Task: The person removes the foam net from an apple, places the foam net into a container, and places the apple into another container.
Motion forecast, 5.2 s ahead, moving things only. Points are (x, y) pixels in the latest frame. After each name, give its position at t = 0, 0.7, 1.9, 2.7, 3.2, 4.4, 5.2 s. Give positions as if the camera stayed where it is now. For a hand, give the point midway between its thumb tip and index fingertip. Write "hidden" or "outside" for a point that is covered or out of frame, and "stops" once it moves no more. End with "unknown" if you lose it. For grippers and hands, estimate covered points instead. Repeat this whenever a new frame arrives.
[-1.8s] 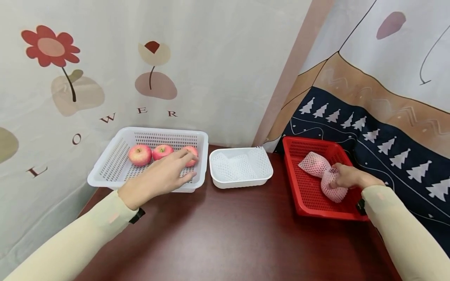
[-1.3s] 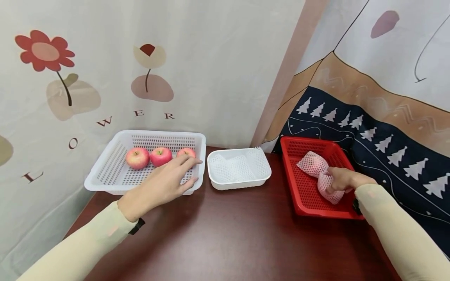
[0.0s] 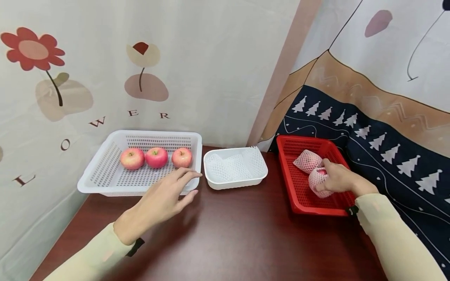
red-yellow apple: (321, 182) (309, 174) (259, 190) (245, 197) (238, 199) (220, 195) (215, 191)
white foam net: (320, 183) (308, 175) (257, 191) (243, 198) (235, 201) (232, 199) (233, 194)
left hand: (191, 185) (196, 190) (217, 197) (220, 197) (225, 201) (212, 198) (210, 194)
right hand: (313, 176) (300, 173) (248, 188) (232, 194) (225, 197) (227, 193) (233, 193)

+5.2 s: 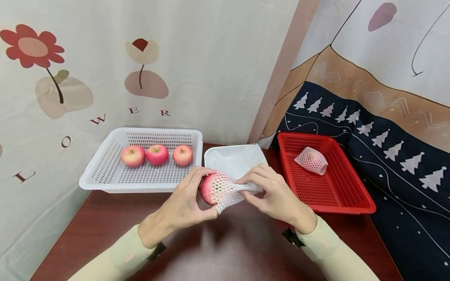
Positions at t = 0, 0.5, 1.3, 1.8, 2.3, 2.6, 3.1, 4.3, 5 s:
red-yellow apple: (214, 189) (212, 186) (209, 184) (206, 185) (203, 188) (202, 188) (202, 187) (194, 180) (187, 175)
white foam net: (233, 192) (235, 189) (240, 186) (245, 174) (244, 158) (240, 152) (236, 151) (238, 158) (238, 157)
left hand: (210, 192) (208, 188) (206, 185) (201, 186) (199, 188) (198, 188) (198, 188) (190, 180) (185, 173)
right hand: (233, 191) (238, 189) (245, 187) (250, 174) (249, 155) (243, 149) (237, 146) (241, 152) (241, 156)

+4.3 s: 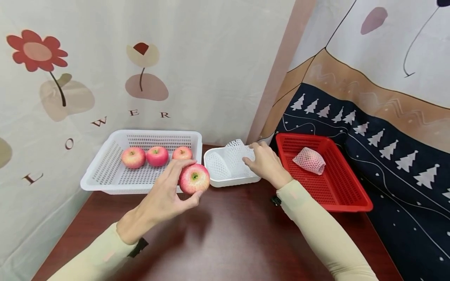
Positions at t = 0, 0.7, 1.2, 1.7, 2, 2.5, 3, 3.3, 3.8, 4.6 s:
red-yellow apple: (194, 180) (188, 175) (187, 171) (186, 166) (184, 162) (181, 158) (179, 155) (174, 152) (164, 152) (152, 160)
left hand: (190, 179) (185, 173) (184, 169) (182, 164) (180, 161) (177, 157) (175, 152) (171, 149) (160, 150) (149, 159)
right hand: (240, 153) (240, 156) (244, 159) (248, 162) (250, 164) (251, 167) (249, 171) (248, 173) (247, 175) (237, 178)

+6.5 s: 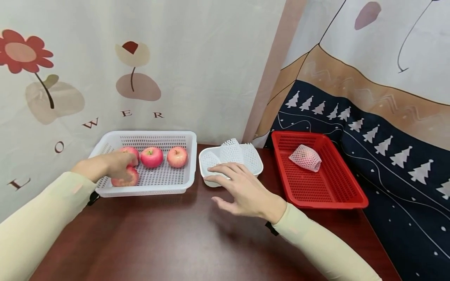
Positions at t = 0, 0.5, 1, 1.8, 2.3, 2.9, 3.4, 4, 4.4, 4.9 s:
white foam net: (305, 158) (305, 158) (305, 158) (305, 158) (305, 158) (305, 158) (305, 158) (305, 158) (305, 158) (289, 158)
left hand: (125, 172) (138, 165) (150, 165) (167, 177) (176, 182) (184, 187) (189, 190) (194, 190) (198, 190) (202, 192)
right hand: (204, 190) (209, 187) (220, 178) (242, 168) (255, 160) (267, 154) (276, 151) (284, 150) (291, 150) (296, 152)

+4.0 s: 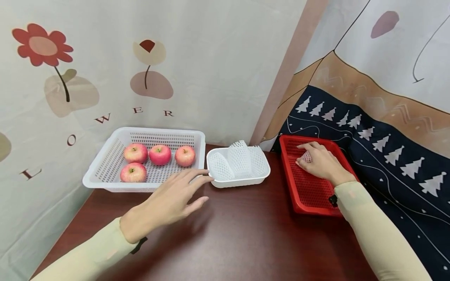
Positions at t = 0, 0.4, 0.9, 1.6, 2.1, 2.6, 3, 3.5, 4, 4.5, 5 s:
red-yellow apple: (309, 160) (309, 160) (312, 162) (312, 162) (311, 162) (312, 164) (313, 165) (310, 163) (307, 161) (303, 161) (295, 166)
white foam net: (305, 159) (305, 159) (308, 161) (309, 161) (308, 162) (308, 164) (310, 165) (310, 163) (309, 163) (314, 169) (309, 173)
left hand: (204, 189) (207, 190) (211, 192) (218, 191) (219, 192) (220, 192) (221, 193) (224, 193) (226, 194) (229, 194) (234, 192)
right hand: (292, 154) (299, 154) (304, 157) (306, 159) (304, 161) (304, 163) (304, 163) (300, 161) (294, 157) (293, 157) (283, 163)

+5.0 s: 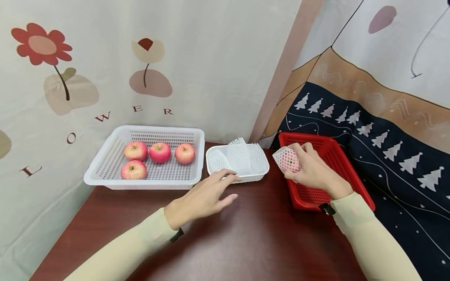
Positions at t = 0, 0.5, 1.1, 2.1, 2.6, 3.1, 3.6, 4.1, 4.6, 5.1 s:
red-yellow apple: (290, 161) (281, 170) (270, 175) (254, 186) (251, 187) (250, 187) (247, 190) (245, 191) (244, 190) (242, 193)
white foam net: (287, 160) (279, 169) (267, 174) (251, 186) (247, 187) (246, 187) (243, 191) (242, 192) stops
left hand: (232, 188) (238, 183) (239, 177) (235, 178) (231, 182) (230, 184) (229, 189) stops
right hand: (282, 160) (271, 170) (260, 176) (243, 188) (239, 187) (239, 184) (237, 185) (235, 186) stops

